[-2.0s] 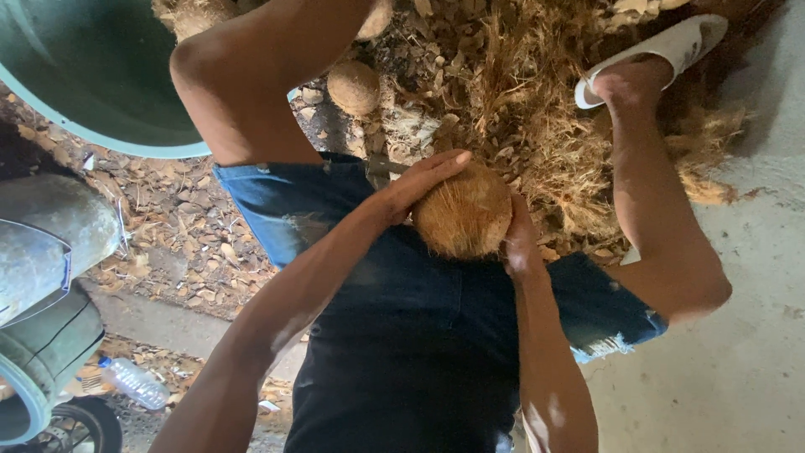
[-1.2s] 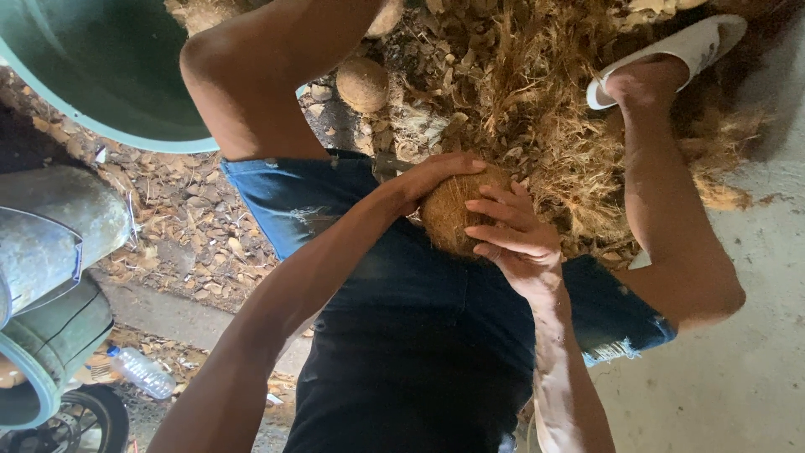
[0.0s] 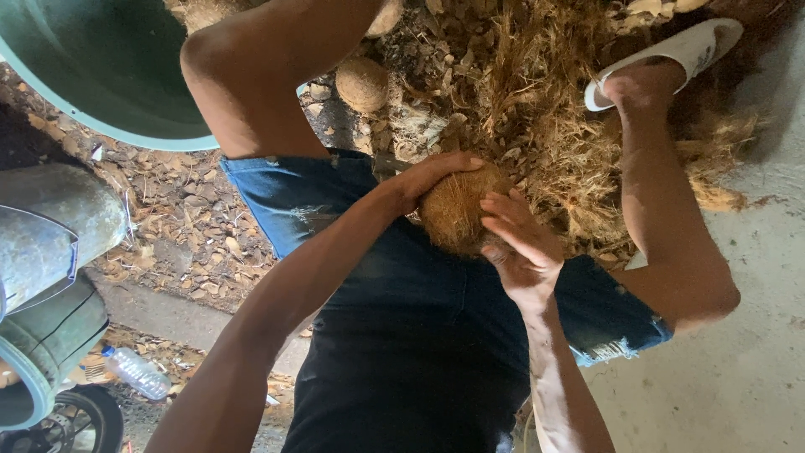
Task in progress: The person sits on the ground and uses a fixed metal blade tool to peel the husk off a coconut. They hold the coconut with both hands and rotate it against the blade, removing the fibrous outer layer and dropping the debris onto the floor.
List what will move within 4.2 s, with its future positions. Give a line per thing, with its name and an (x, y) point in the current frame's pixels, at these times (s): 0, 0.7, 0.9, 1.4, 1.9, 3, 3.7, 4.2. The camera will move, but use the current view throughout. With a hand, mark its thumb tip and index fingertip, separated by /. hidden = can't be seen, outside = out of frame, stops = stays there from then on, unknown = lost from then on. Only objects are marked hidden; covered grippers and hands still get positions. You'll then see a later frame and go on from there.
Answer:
right hand: (481, 243)/(484, 216) (494, 218)/(488, 220) (502, 214)/(496, 217) (478, 235)/(470, 201) (503, 211)/(479, 206) (491, 216)/(473, 202) (522, 199)/(496, 207) (528, 206)/(500, 214)

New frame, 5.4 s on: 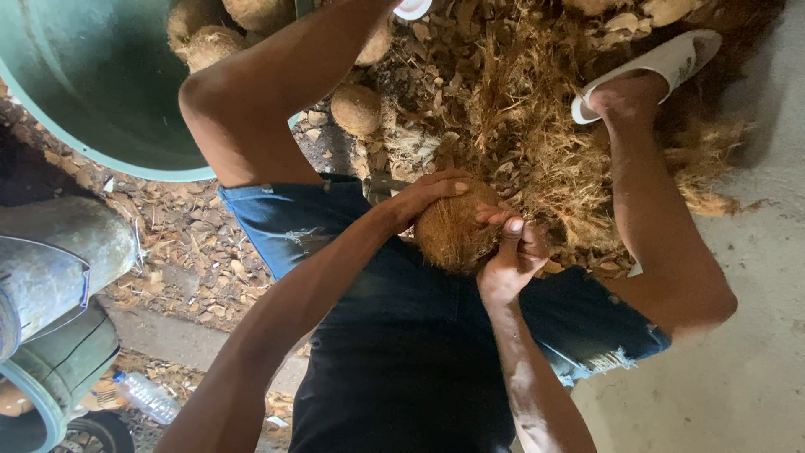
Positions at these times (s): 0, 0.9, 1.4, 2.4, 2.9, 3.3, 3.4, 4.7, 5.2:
tuft of coconut husk fibers: hidden (537, 222) (545, 208) (574, 135) (588, 89) (604, 80) (591, 79) hidden hidden
right hand: (517, 217)/(490, 223) (564, 208)/(542, 210) (570, 180)/(543, 188) (596, 118)/(583, 119) (621, 80)/(608, 87) (623, 62)/(620, 76) (600, 77)/(592, 88) (556, 67)/(554, 78) (490, 173)/(495, 188)

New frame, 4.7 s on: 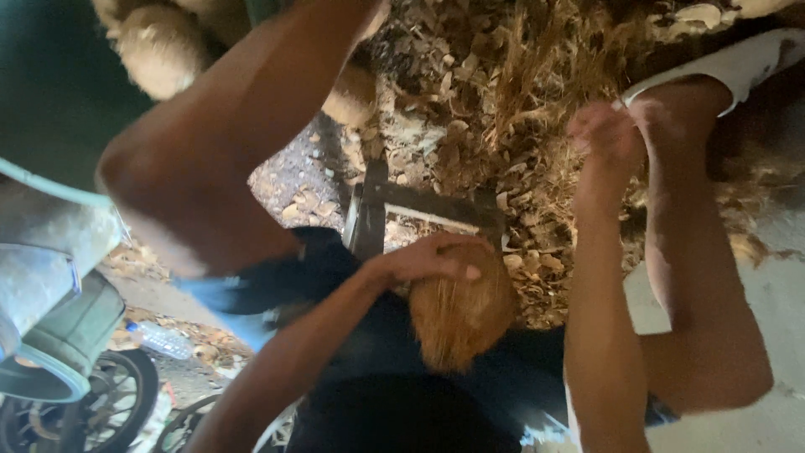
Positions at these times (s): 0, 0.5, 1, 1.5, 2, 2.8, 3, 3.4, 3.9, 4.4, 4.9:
brown fibrous coconut: (462, 301) (464, 324) (447, 331) (452, 329) (447, 346) (447, 348) (446, 342) (449, 334) (450, 332) (451, 334) (451, 345)
left hand: (469, 278)/(489, 249) (474, 291)/(489, 243) (459, 295)/(474, 256) (468, 306)/(482, 272) (469, 296)/(482, 271) (470, 296)/(483, 276) (470, 288)/(484, 274) (470, 285)/(482, 266) (474, 289)/(484, 264) (474, 292)/(487, 263) (469, 298)/(481, 265)
right hand: (597, 128)/(592, 131) (495, 307)/(500, 274) (486, 331)/(483, 282) (498, 373)/(504, 344) (453, 398)/(444, 395) (446, 408)/(442, 377) (460, 391)/(446, 365) (477, 365)/(463, 349) (492, 362)/(473, 351) (500, 358)/(479, 351) (452, 414)/(468, 361)

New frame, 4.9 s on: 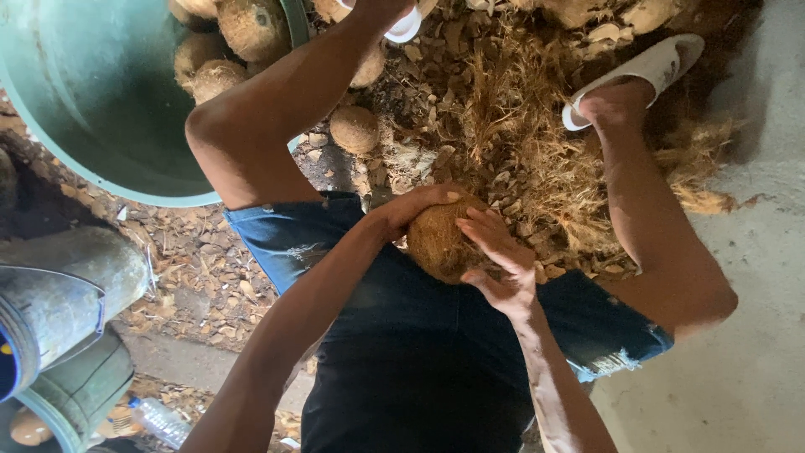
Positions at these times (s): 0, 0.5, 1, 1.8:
right hand: (458, 277)/(464, 225) (465, 239)/(454, 237) (486, 226)/(471, 233) (461, 273)/(459, 232)

